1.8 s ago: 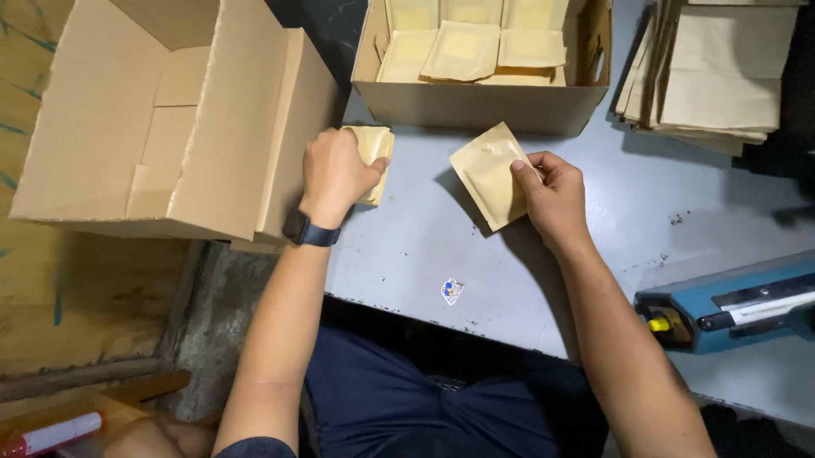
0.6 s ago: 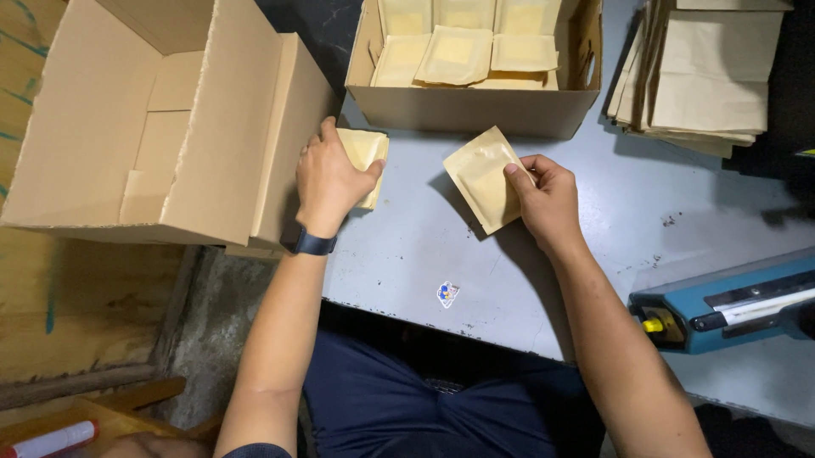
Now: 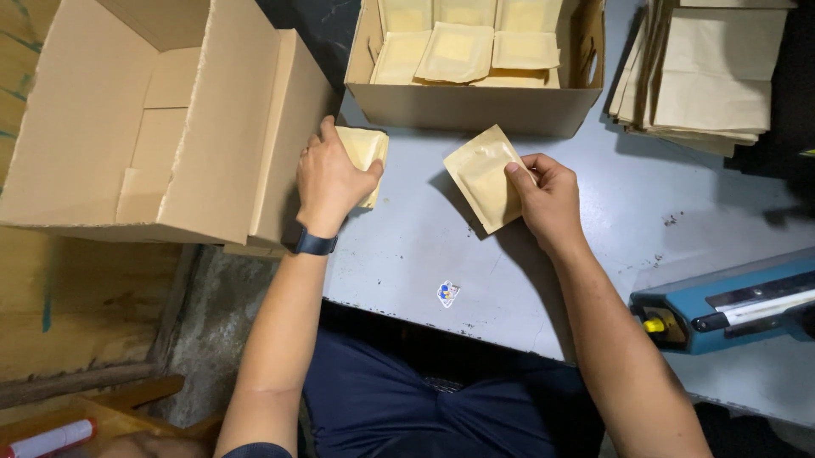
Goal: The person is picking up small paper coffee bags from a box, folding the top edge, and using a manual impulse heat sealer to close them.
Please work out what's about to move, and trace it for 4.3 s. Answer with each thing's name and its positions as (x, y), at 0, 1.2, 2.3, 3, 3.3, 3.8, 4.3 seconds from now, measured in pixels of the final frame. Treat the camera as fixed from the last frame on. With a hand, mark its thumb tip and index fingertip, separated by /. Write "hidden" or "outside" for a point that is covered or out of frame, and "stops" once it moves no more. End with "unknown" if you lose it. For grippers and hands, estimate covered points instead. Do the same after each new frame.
small tan paper coffee bag: (488, 178) (430, 191) (359, 141) (355, 155) (355, 160) (355, 160) hidden
left hand: (378, 164)/(328, 122) (400, 187)/(400, 185) (382, 164)/(339, 132) (379, 170)/(328, 139) (391, 152)/(328, 110) (471, 69)/(472, 57) (487, 38)/(493, 47)
right hand: (511, 165)/(506, 168) (473, 205)/(468, 197) (485, 188)/(478, 194) (478, 189)/(474, 195) (478, 189)/(474, 194) (482, 186)/(482, 196) (481, 186)/(482, 196)

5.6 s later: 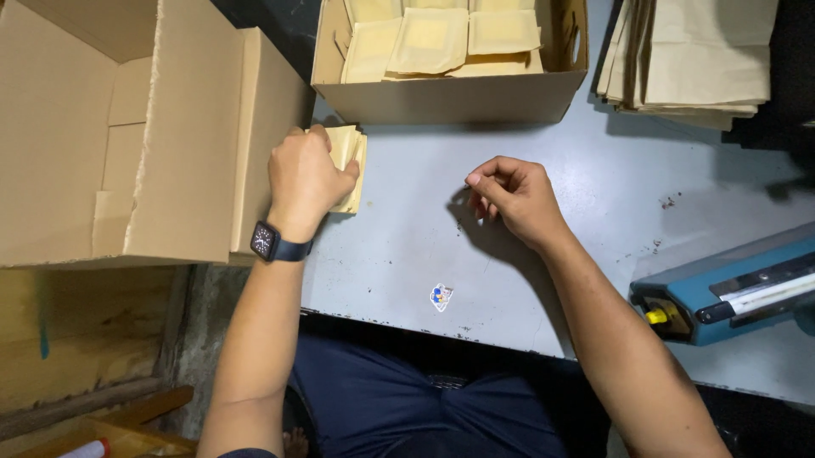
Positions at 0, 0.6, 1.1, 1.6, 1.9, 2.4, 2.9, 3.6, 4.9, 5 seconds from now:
small tan paper coffee bag: (340, 159) (339, 161) (324, 170) stops
small tan paper coffee bag: (503, 32) (503, 32) (503, 32) (503, 32) outside (491, 126) (518, 166) (522, 155) (756, 213) (757, 213)
blue impulse heat sealer with press lever: (758, 280) (758, 280) (758, 280) (758, 280) (758, 280) (758, 280) (758, 280) (758, 280) outside outside
left hand: (353, 162)/(324, 157) (354, 162)/(327, 158) (372, 147)/(325, 128) (474, 63)/(480, 43) outside/(480, 5) (452, 87)/(463, 89) (507, 148)/(503, 142) (500, 138)/(497, 118) (805, 206)/(788, 165) (802, 207)/(788, 165)
right hand: (470, 179)/(467, 184) (470, 178)/(468, 184) (472, 179)/(469, 181) (475, 177)/(478, 188) (476, 173)/(479, 185) (536, 137)/(515, 118) (543, 125)/(533, 142) (553, 185)/(553, 175) (729, 314)/(799, 304) (726, 315)/(796, 305)

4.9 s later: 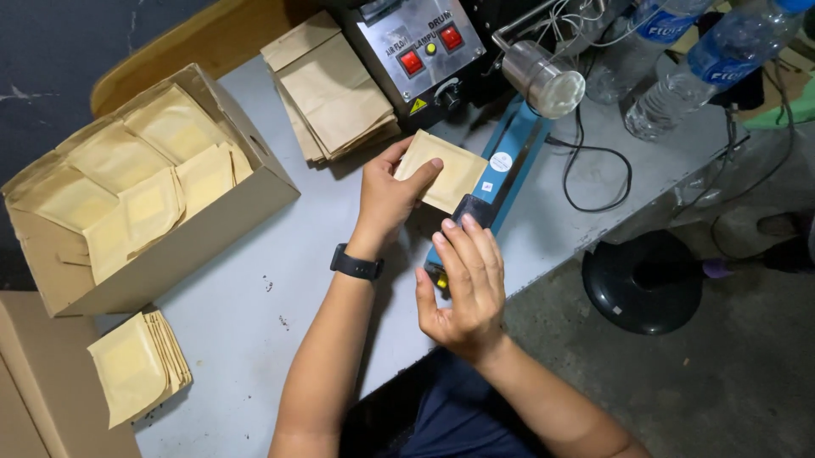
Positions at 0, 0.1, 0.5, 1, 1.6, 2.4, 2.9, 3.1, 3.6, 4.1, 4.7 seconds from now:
small tan paper coffee bag: (442, 172) (443, 172) (444, 171) (445, 171) (446, 173) (455, 184) stops
left hand: (440, 160)/(423, 139) (440, 161)/(423, 140) (440, 159)/(424, 138) (446, 159)/(431, 135) (443, 163)/(429, 142) (446, 182)/(425, 154) (447, 192)/(420, 159) (444, 191)/(418, 159) (443, 180)/(427, 155) (444, 179)/(428, 156) (441, 151)/(432, 161)
right hand: (415, 270)/(434, 238) (416, 271)/(435, 239) (420, 274)/(434, 244) (419, 272)/(432, 244) (415, 273)/(429, 248) (412, 273)/(425, 250) (407, 289)/(423, 260) (407, 291)/(424, 260) (409, 281)/(427, 254) (408, 281)/(425, 255) (411, 273)/(426, 250)

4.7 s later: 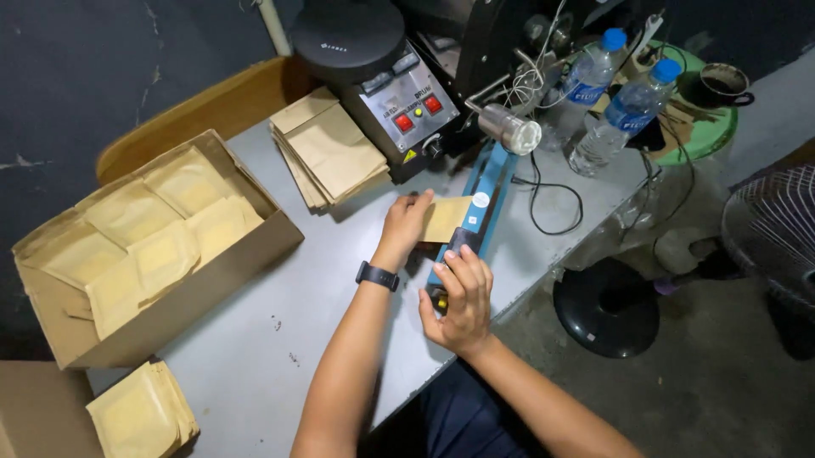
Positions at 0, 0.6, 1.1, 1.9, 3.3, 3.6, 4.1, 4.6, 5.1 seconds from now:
left hand: (432, 190)/(422, 201) (424, 195)/(423, 208) (424, 201)/(423, 206) (432, 218)/(419, 202) (431, 219)/(428, 196) (431, 220)/(429, 199) (434, 221)/(432, 198) (427, 219)/(427, 197) (427, 218)/(428, 194)

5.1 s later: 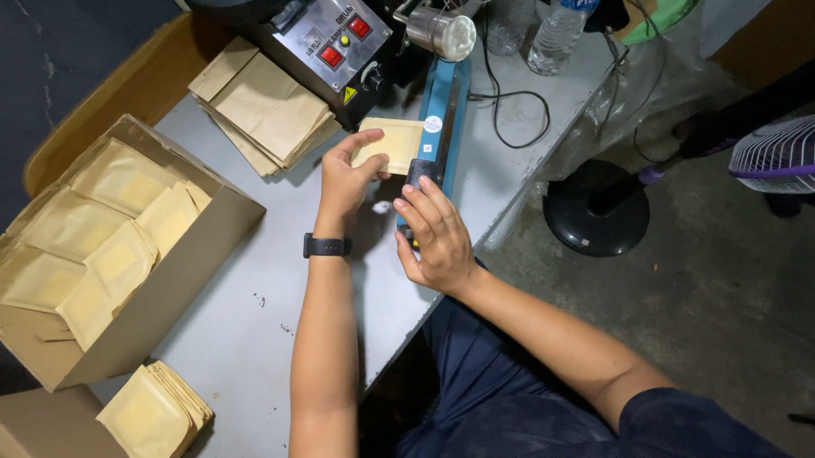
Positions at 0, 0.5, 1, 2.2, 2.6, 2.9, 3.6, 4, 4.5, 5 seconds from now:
small tan paper coffee bag: (390, 145) (394, 150) (397, 155) (401, 155) stops
left hand: (383, 156)/(379, 131) (377, 157)/(366, 134) (375, 156)/(365, 142) stops

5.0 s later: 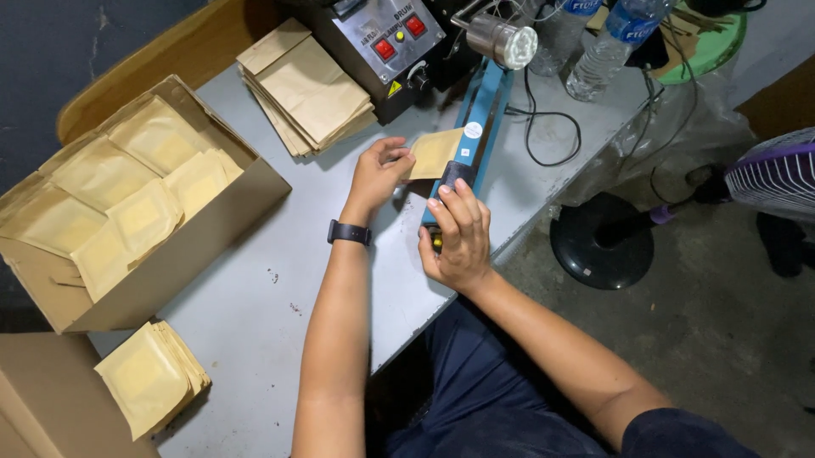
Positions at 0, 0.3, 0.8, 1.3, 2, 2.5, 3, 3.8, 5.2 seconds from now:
small tan paper coffee bag: (434, 154) (432, 155) (431, 155) (399, 169) (297, 243) (276, 269) (277, 274) (278, 269) (268, 264)
left hand: (412, 156)/(402, 141) (412, 158)/(401, 142) (413, 162)/(398, 140) (389, 197)/(375, 162) (304, 266)/(290, 247) (240, 248)/(254, 262) (239, 247)/(256, 263) (244, 250)/(259, 269) (240, 253)/(241, 258)
right hand: (422, 228)/(429, 201) (421, 229)/(428, 202) (420, 231)/(429, 199) (416, 227)/(435, 186) (303, 213)/(306, 217) (260, 229)/(281, 248) (262, 235)/(289, 252) (276, 216)/(294, 242) (260, 241)/(276, 259)

